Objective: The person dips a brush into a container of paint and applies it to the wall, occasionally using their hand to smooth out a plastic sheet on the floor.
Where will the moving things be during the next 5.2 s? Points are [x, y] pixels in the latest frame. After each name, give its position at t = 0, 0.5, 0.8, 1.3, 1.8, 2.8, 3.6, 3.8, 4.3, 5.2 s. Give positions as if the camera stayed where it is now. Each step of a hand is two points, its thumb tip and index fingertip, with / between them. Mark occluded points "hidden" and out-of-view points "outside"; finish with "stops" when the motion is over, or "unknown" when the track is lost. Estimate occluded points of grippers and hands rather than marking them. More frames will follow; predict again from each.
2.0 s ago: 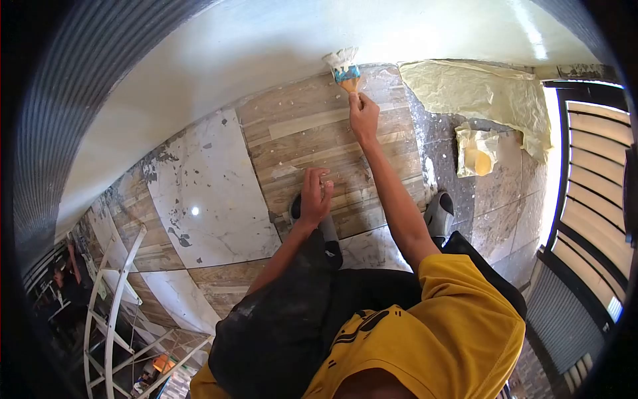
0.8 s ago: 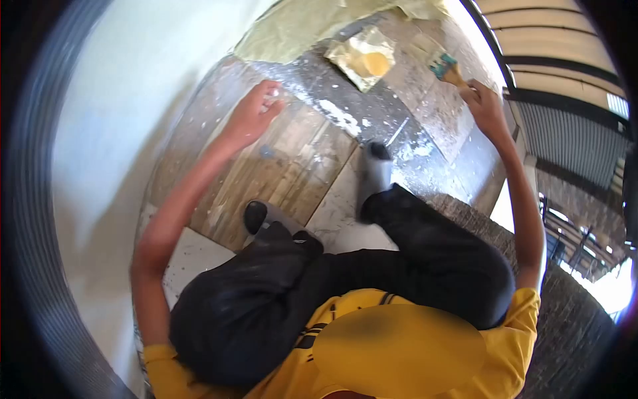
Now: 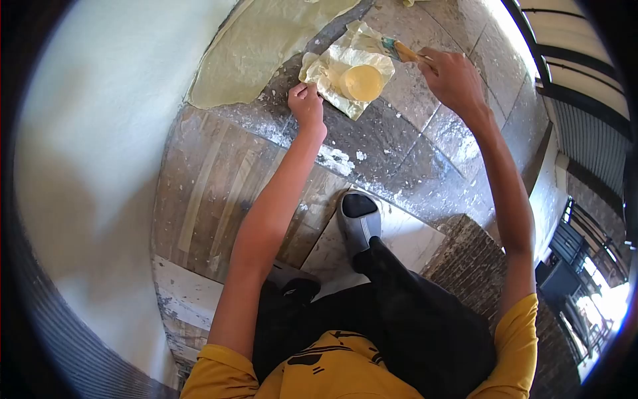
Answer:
paintbrush with wooden handle and teal band: [396, 49] [371, 73] [348, 65] [331, 75] [382, 89] [351, 113] [350, 112] [364, 111] [353, 110] [354, 113]
small round yellow paint container: [361, 83] [361, 83] [341, 96] [340, 106] [334, 108] [342, 112] stops
small crumpled yellowish plastic sheet: [344, 64] [329, 72] [320, 75] [318, 73] [321, 74] [333, 76] stops
left hand: [313, 82]/[305, 83] [290, 85]/[289, 86] [283, 83]/[288, 83] [286, 80]/[289, 79] [288, 101]/[294, 102] [311, 116]/[319, 112] stops
right hand: [426, 62]/[424, 53] [401, 83]/[398, 75] [371, 66]/[372, 60] [355, 68]/[361, 67] [415, 87]/[417, 91] [375, 109]/[377, 106] [372, 109]/[377, 104] [388, 109]/[392, 104] [369, 106]/[377, 104] [373, 112]/[384, 115]

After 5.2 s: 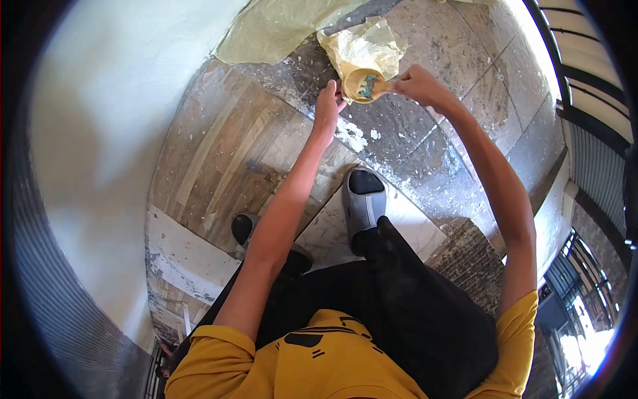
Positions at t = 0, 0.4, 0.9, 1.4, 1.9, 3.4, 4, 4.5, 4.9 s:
paintbrush with wooden handle and teal band: [375, 87] [395, 91] [404, 111] [155, 137] [132, 176] [184, 147] [127, 175] [77, 227] [68, 231]
left hand: [331, 82]/[344, 82] [321, 82]/[333, 82] [277, 106]/[283, 99] [183, 299]/[174, 283] [198, 308]/[196, 297] [199, 299]/[201, 290] [203, 301]/[205, 293] [201, 299]/[203, 290] [200, 297]/[203, 288]
right hand: [394, 88]/[404, 94] [421, 97]/[429, 110] [427, 120]/[426, 132] [188, 146]/[189, 146] [148, 177]/[160, 180] [198, 161]/[205, 160] [140, 183]/[146, 182] [93, 235]/[98, 231] [85, 240]/[93, 234]

